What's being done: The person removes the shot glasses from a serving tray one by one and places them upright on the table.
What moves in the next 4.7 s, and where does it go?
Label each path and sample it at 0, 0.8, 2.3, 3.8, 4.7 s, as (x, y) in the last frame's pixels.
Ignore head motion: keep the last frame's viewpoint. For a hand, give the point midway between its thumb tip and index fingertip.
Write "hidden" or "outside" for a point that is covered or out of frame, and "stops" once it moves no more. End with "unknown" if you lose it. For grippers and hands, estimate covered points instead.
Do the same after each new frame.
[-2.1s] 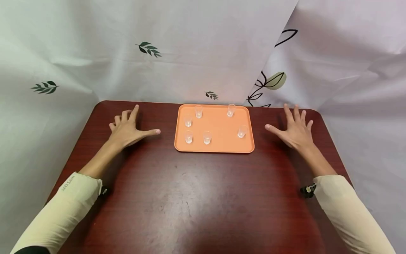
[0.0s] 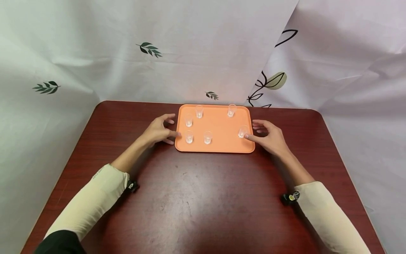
clear shot glass: (242, 132) (243, 132) (257, 124) (261, 112) (262, 111)
right hand: (247, 128) (240, 130) (253, 123) (260, 109) (261, 111)

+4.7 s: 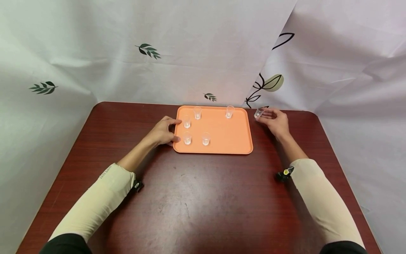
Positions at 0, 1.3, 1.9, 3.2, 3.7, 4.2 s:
right hand: (259, 113) (252, 119) (239, 117) (227, 111) (228, 112) (229, 116)

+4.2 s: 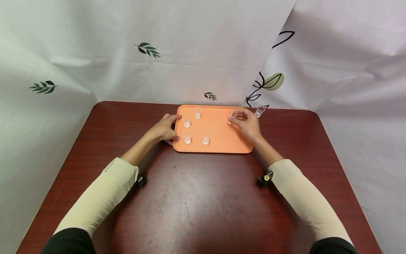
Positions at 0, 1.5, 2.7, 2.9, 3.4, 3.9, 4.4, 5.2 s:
clear shot glass: (232, 118) (256, 125) (270, 116) stops
right hand: (229, 115) (254, 122) (269, 113) (270, 112) (270, 110) (271, 113) (273, 119) (259, 124)

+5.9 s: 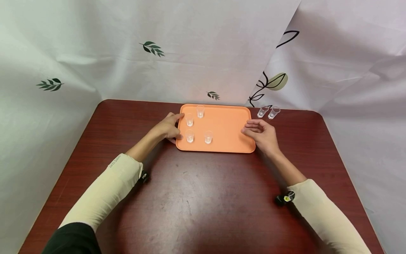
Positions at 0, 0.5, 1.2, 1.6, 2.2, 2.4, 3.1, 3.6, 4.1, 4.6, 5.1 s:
clear shot glass: (209, 138) (209, 138) (209, 138) (209, 138) (209, 137) (210, 137) (215, 137) (224, 136) (233, 136) (243, 135) (253, 132)
right hand: (243, 126) (228, 131) (214, 135) (207, 137) (203, 135) (204, 136) (210, 137) (219, 135) (229, 134) (241, 132) (250, 129)

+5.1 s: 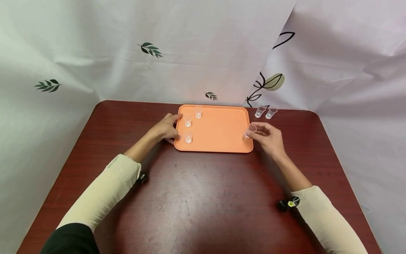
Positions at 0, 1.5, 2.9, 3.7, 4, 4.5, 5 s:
clear shot glass: (251, 132) (276, 124) (282, 116) stops
right hand: (248, 129) (276, 119) (282, 112) (285, 119) (284, 122) (273, 124) (258, 123)

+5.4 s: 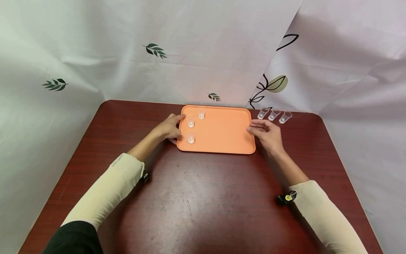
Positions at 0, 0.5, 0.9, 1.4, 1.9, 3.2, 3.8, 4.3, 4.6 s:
clear shot glass: (191, 138) (191, 138) (191, 138) (191, 138) (191, 138) (191, 137) (195, 136) (210, 134) (226, 132)
right hand: (248, 125) (232, 129) (221, 134) (209, 136) (199, 138) (188, 135) (191, 137) (207, 134) (223, 132)

